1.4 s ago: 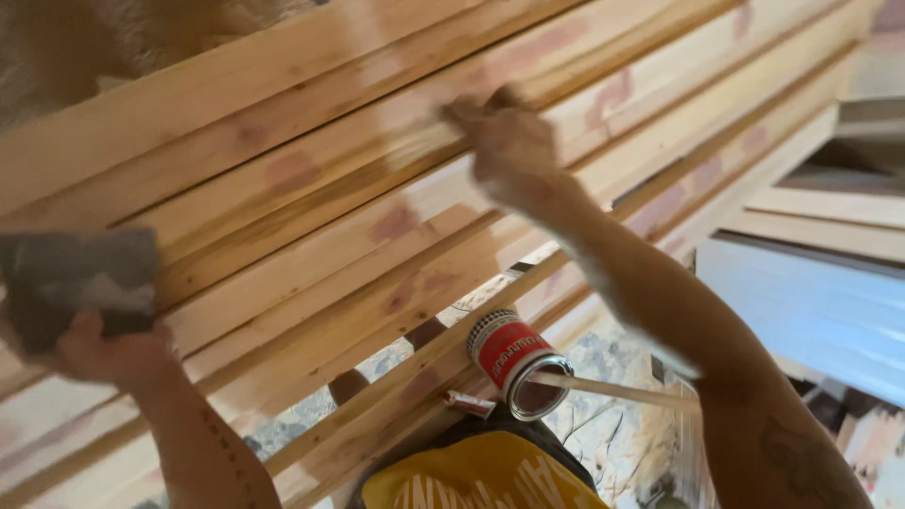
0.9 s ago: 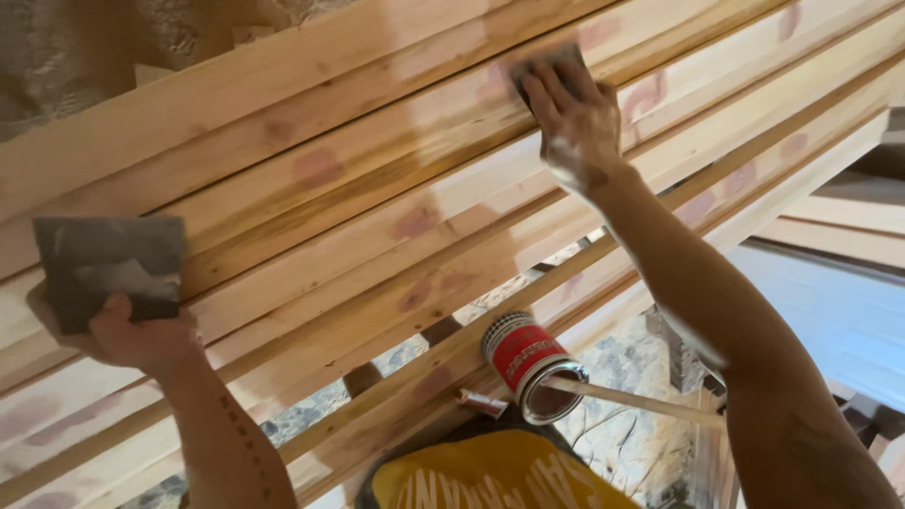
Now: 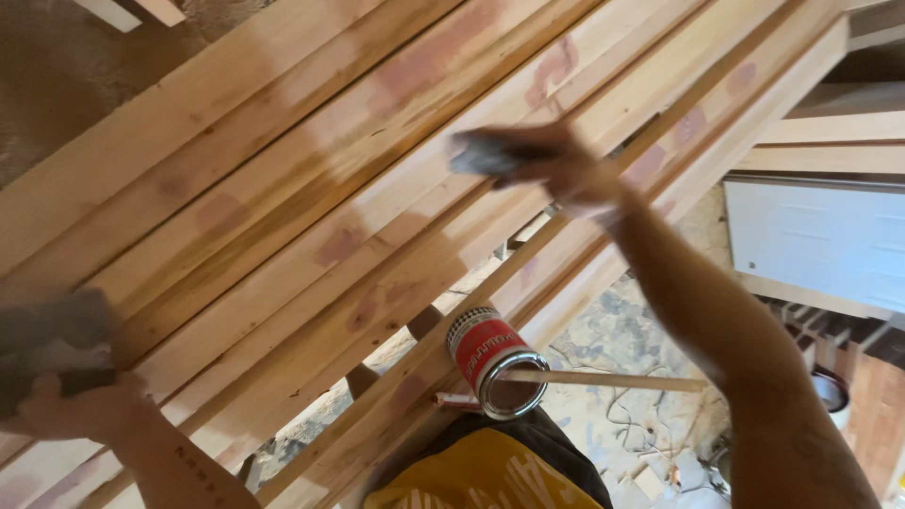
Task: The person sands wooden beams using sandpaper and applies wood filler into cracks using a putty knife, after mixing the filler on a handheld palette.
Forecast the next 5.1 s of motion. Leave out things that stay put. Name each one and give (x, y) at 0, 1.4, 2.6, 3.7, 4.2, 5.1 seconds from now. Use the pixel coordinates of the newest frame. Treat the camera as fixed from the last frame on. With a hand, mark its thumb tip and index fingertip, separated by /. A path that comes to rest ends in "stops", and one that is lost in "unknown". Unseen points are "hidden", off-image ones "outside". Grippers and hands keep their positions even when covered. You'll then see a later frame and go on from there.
dark metal putty palette: (54, 351) (34, 361) (293, 484) outside outside outside
dark metal putty scraper: (488, 153) outside outside outside outside outside
left hand: (48, 389)/(23, 378) (27, 373)/outside outside/(245, 488) outside outside outside
right hand: (500, 167)/(461, 135) (560, 20)/outside outside outside outside outside

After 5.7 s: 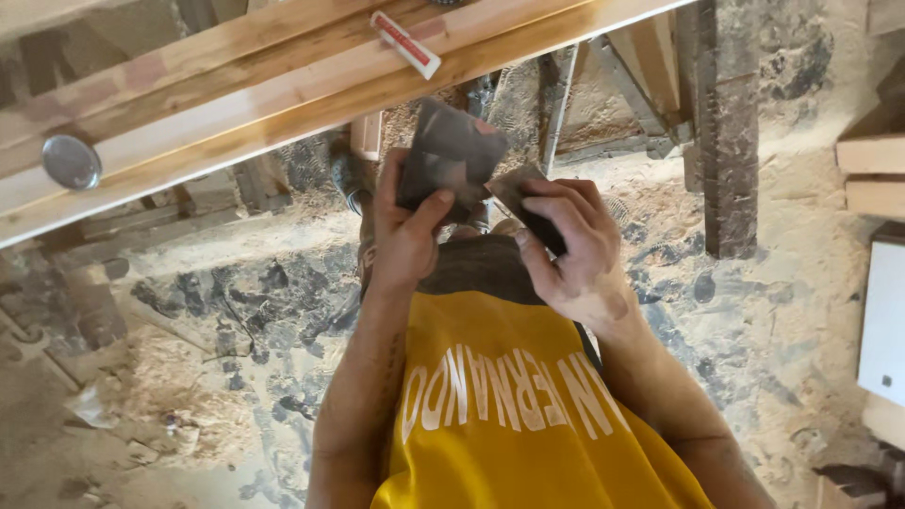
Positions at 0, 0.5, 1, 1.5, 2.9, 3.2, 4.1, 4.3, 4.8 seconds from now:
dark metal putty palette: (450, 158) (470, 192) (434, 204) (436, 203) (433, 213) (469, 234) (180, 308) (164, 322) (201, 278)
dark metal putty scraper: (526, 205) (507, 222) (455, 240) (470, 261) hidden hidden hidden hidden hidden
left hand: (447, 193)/(433, 159) (461, 240)/(476, 163) (449, 258)/(450, 173) (463, 247)/(440, 165) (447, 244)/(448, 206) (456, 264)/(449, 224) (211, 344)/(169, 268) (196, 339)/(141, 278) (239, 300)/(205, 243)
right hand: (527, 229)/(533, 205) (523, 243)/(512, 223) (485, 263)/(464, 238) (468, 249)/(453, 226) (447, 249)/(415, 224) (467, 205)/(445, 174) (196, 360)/(155, 347) (191, 339)/(141, 324) (228, 312)/(188, 288)

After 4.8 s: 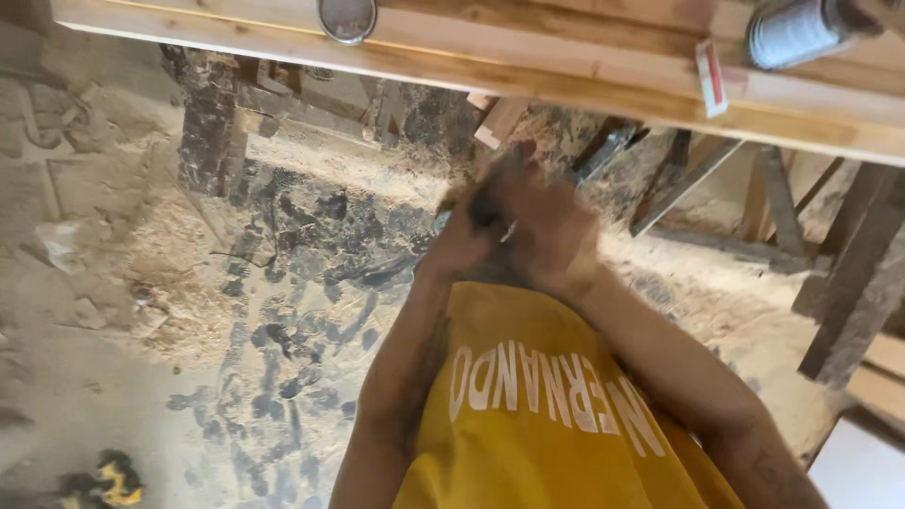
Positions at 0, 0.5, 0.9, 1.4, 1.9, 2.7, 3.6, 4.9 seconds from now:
dark metal putty palette: (495, 191) (568, 152) (573, 221) (649, 212) (769, 308) (703, 320) (627, 25) hidden
dark metal putty scraper: hidden (524, 204) (519, 197) (547, 241) (517, 204) (510, 197) (506, 72) (688, 0)
left hand: (518, 229)/(526, 162) (545, 227)/(541, 173) (553, 223)/(540, 171) (536, 272)/(553, 189) (522, 251)/(528, 154) (525, 242)/(532, 164) (533, 75)/(511, 55) (695, 34)/outside
right hand: (519, 236)/(512, 196) (584, 143)/(577, 132) (571, 217)/(559, 202) (648, 221)/(666, 168) (744, 287)/(755, 256) (709, 328)/(716, 325) (615, 71)/(637, 61) (805, 43)/outside

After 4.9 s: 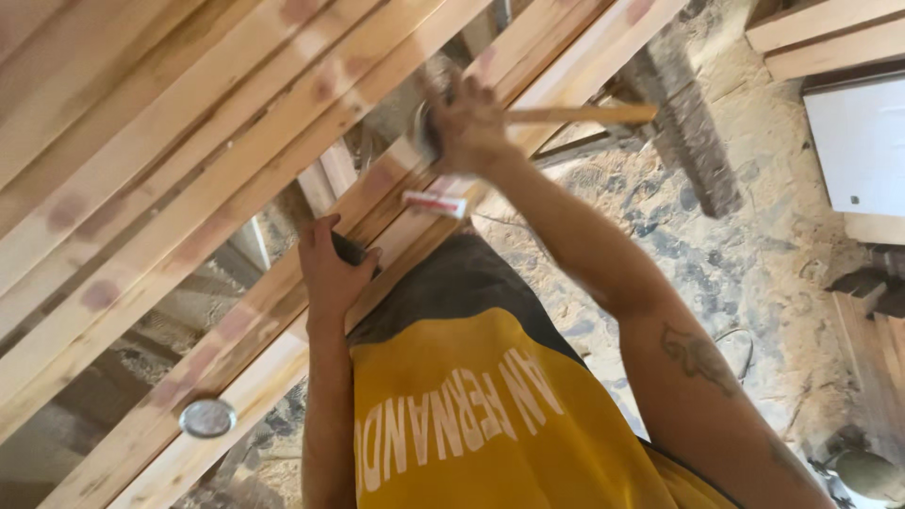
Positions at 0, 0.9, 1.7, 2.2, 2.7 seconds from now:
dark metal putty scraper: (348, 250) (362, 187) (433, 126) (460, 174) hidden
red-labelled filler can: (436, 130) hidden (654, 100) stops
long wooden beam with filler patches: (396, 219) (396, 219) (435, 187) (467, 208) (496, 238)
left hand: (376, 252)/(337, 215) (396, 188)/(360, 159) (454, 137)/(437, 96) (471, 185)/(468, 150) (444, 215)/(435, 193)

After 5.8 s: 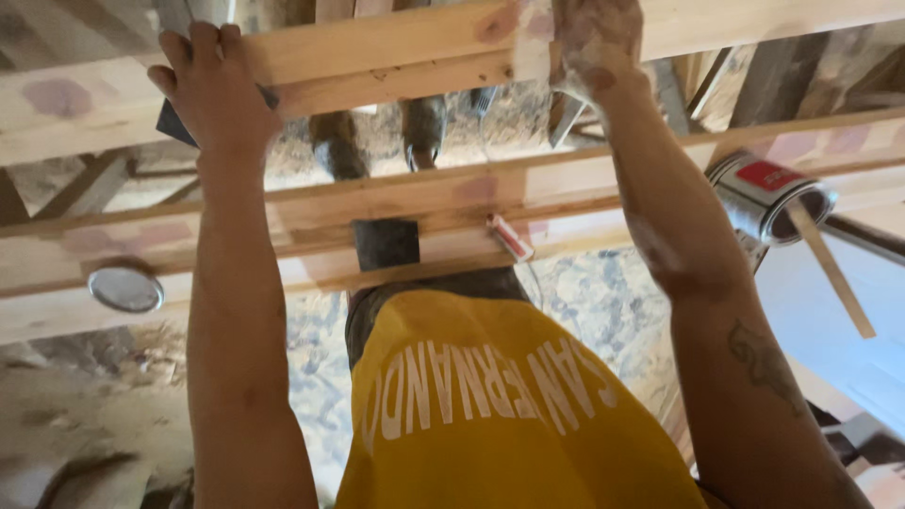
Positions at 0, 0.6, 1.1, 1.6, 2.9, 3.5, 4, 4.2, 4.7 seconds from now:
dark metal putty scraper: (184, 120) (258, 127) (256, 124) (186, 173) outside (159, 106) (171, 114) (196, 106) (162, 119)
long wooden beam with filler patches: (396, 59) (408, 95) (391, 105) (379, 122) (267, 137) stops
long wooden beam with filler patches: hidden hidden hidden hidden outside outside outside outside (712, 351)
left hand: (277, 97)/(224, 42) (259, 129)/(244, 67) (262, 127)/(244, 60) (267, 161)/(251, 97) outside (72, 42)/(104, 38) (80, 62)/(121, 58) (113, 53)/(149, 44) (123, 49)/(89, 24)
right hand: (553, 80)/outside (520, 154)/(547, 94) (481, 148)/(521, 102) (551, 101)/(569, 63) outside outside outside outside (643, 189)/(702, 184)

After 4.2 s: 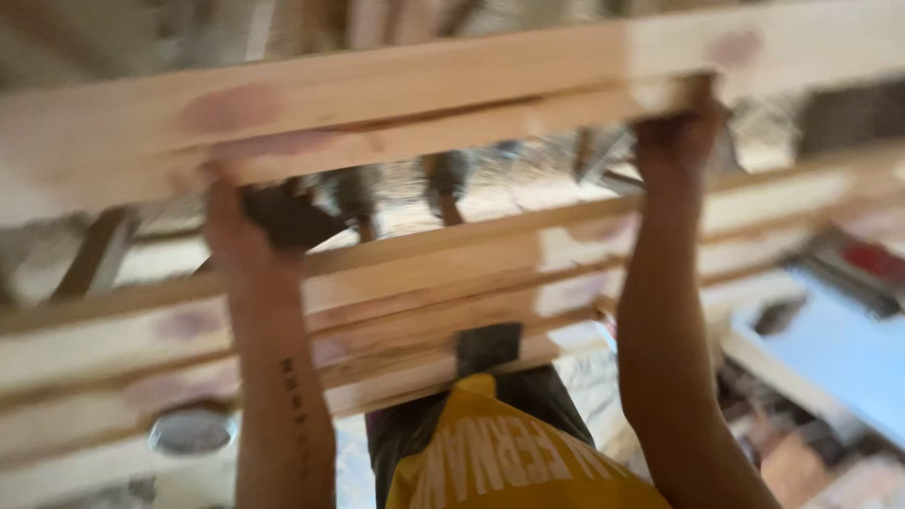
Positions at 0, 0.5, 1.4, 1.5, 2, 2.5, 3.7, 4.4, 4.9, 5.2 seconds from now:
dark metal putty scraper: (293, 216) (303, 269) (661, 462) (673, 464) (618, 472) (596, 434) (561, 372) (658, 408) (660, 400) (668, 385)
red-labelled filler can: (855, 269) (855, 269) (853, 274) (835, 278) (760, 291) (776, 301) (739, 265) stops
wooden stirring stick: hidden outside outside outside outside outside (819, 235) (832, 278) (762, 266) (733, 260)
long wooden beam with filler patches: (452, 96) outside stops
left hand: (208, 172)/(239, 151) (278, 205)/(224, 170) (679, 489)/(656, 403) (690, 501)/(671, 415) outside/(624, 429) (609, 470)/(603, 406) (567, 414)/(531, 370) (637, 440)/(643, 402) (644, 428)/(643, 382) (650, 410)/(656, 361)
right hand: (716, 70)/(690, 46) (774, 284)/(838, 280) (837, 310)/outside (831, 310)/outside (762, 356)/(816, 277) (791, 367)/(854, 300) outside (887, 343)/(883, 340) (825, 323)/(824, 313) (814, 325)/(811, 311)

